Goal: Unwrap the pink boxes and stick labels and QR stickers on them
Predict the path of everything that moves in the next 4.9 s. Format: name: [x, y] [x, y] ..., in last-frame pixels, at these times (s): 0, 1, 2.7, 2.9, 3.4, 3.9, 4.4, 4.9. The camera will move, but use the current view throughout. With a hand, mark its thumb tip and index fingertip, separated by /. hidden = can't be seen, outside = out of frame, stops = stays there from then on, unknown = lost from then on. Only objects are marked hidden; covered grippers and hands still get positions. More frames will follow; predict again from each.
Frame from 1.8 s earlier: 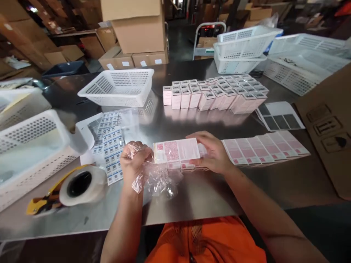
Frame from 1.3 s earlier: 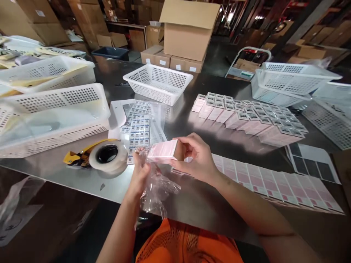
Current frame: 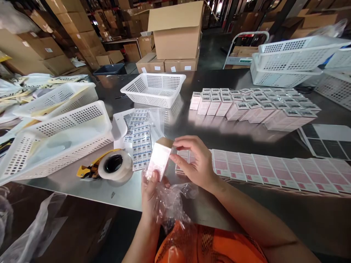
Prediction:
pink box: [159, 159] [160, 163] [144, 155] [168, 160] [167, 142] [170, 156] stops
crumpled clear plastic wrap: [173, 205] [168, 195] [153, 207] [165, 194] [117, 223] [90, 222] [77, 226] outside
left hand: [156, 169]/[154, 167] [159, 175]/[139, 171] [143, 164]/[157, 158] [156, 170]/[147, 159] [103, 205]/[96, 210] [32, 236]/[62, 208] [78, 229]/[71, 228] outside
right hand: [173, 153]/[173, 146] [178, 153]/[172, 155] [163, 176]/[165, 161] [170, 171]/[174, 144] [173, 144]/[166, 136] [122, 196]/[125, 170] [95, 223]/[97, 186] [114, 206]/[102, 195]

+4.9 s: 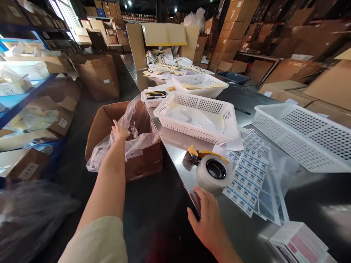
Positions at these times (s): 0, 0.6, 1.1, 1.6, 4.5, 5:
pink box: [296, 245] [296, 245] [296, 245] [296, 245] hidden outside
large clear plastic bag: [123, 142] [126, 137] [126, 141] [125, 142] hidden outside
row of pink boxes: [329, 259] [329, 259] hidden hidden outside outside
left hand: [134, 126]/[127, 119] [142, 144]/[140, 140] [118, 169]/[115, 160] [94, 177]/[92, 180] unknown
right hand: [191, 205]/[194, 188] [194, 205]/[191, 198] [192, 206]/[189, 200] [191, 207]/[188, 203] unknown

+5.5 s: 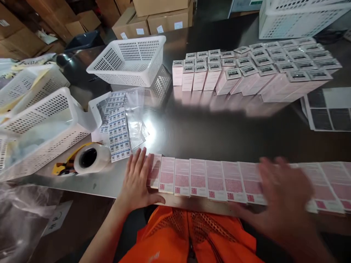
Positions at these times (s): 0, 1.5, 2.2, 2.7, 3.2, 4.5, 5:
pink box: [154, 171] [141, 167] stops
row of pink boxes: [233, 181] [232, 181] [230, 183] [224, 185] stops
sheet of silver labels: [329, 110] [329, 110] [329, 110] [329, 110] hidden [142, 210] [126, 223]
left hand: [166, 195]/[151, 154] [312, 232]/[305, 169] [321, 223]/[316, 174] [344, 254]/[334, 191] [216, 211]/[231, 193] outside/[76, 245] [91, 221]/[106, 212]
right hand: [229, 203]/[252, 170] [348, 184]/[334, 160] [334, 194]/[326, 173] outside unknown

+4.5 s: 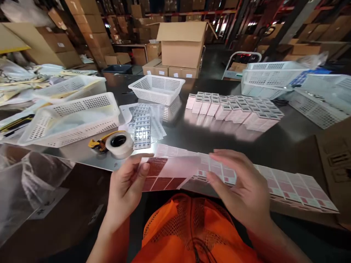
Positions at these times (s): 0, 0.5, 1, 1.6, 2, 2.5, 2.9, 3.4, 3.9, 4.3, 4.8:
sheet of silver labels: [167, 172] [140, 188] [135, 189] [128, 190] [133, 190] [142, 183] [143, 180] [145, 178] stops
silver label: hidden hidden [153, 161] [155, 146] [156, 147] [160, 149] stops
left hand: [148, 165]/[149, 159] [135, 169]/[139, 171] unknown
right hand: [207, 170]/[210, 155] [146, 168]/[145, 172] [158, 164]/[159, 165] [157, 145]/[163, 143] [158, 141]/[162, 143] [163, 142]/[165, 146] [163, 142]/[165, 146] [163, 142]/[166, 146] stops

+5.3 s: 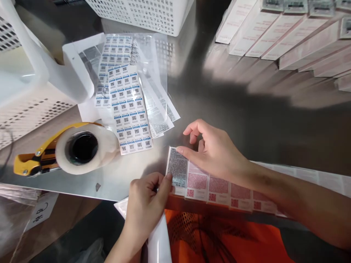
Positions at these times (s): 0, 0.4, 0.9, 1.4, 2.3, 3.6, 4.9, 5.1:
sheet of silver labels: [154, 237] [157, 244] [167, 260] [170, 262] [184, 260] outside outside outside
left hand: [170, 174]/[167, 196] [171, 171]/[168, 195] [169, 170]/[166, 192] [155, 174]/[155, 202] [125, 237]/[141, 201] outside outside outside
right hand: [181, 148]/[185, 137] [178, 162]/[180, 141] [177, 169]/[178, 147] [174, 173]/[177, 147] [199, 238]/[188, 222] outside [227, 231]/[230, 260] [221, 243]/[225, 258]

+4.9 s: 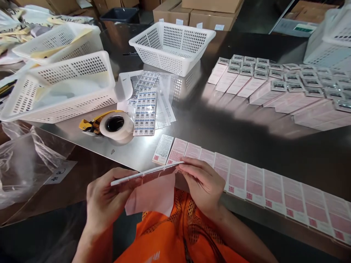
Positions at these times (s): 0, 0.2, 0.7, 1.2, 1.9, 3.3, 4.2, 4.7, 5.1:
sheet of silver labels: [149, 186] [149, 188] [146, 193] [149, 188] [153, 185] [132, 177] [134, 194] [140, 182] [141, 181]
silver label: hidden hidden hidden hidden hidden [181, 208] [180, 153] stops
left hand: [138, 179]/[135, 176] [136, 179]/[138, 178] [135, 181]/[141, 181] [138, 179]/[141, 179] [143, 176]/[141, 175] [108, 142]/[112, 147] [172, 159]/[166, 171] [172, 154]/[164, 167] [171, 154]/[164, 166]
right hand: [183, 168]/[178, 167] [177, 169]/[175, 164] [173, 175]/[170, 177] [176, 171]/[171, 171] [178, 169]/[174, 167] [199, 215]/[192, 221] [186, 145]/[184, 136] [182, 138]/[185, 143] [181, 138]/[185, 144]

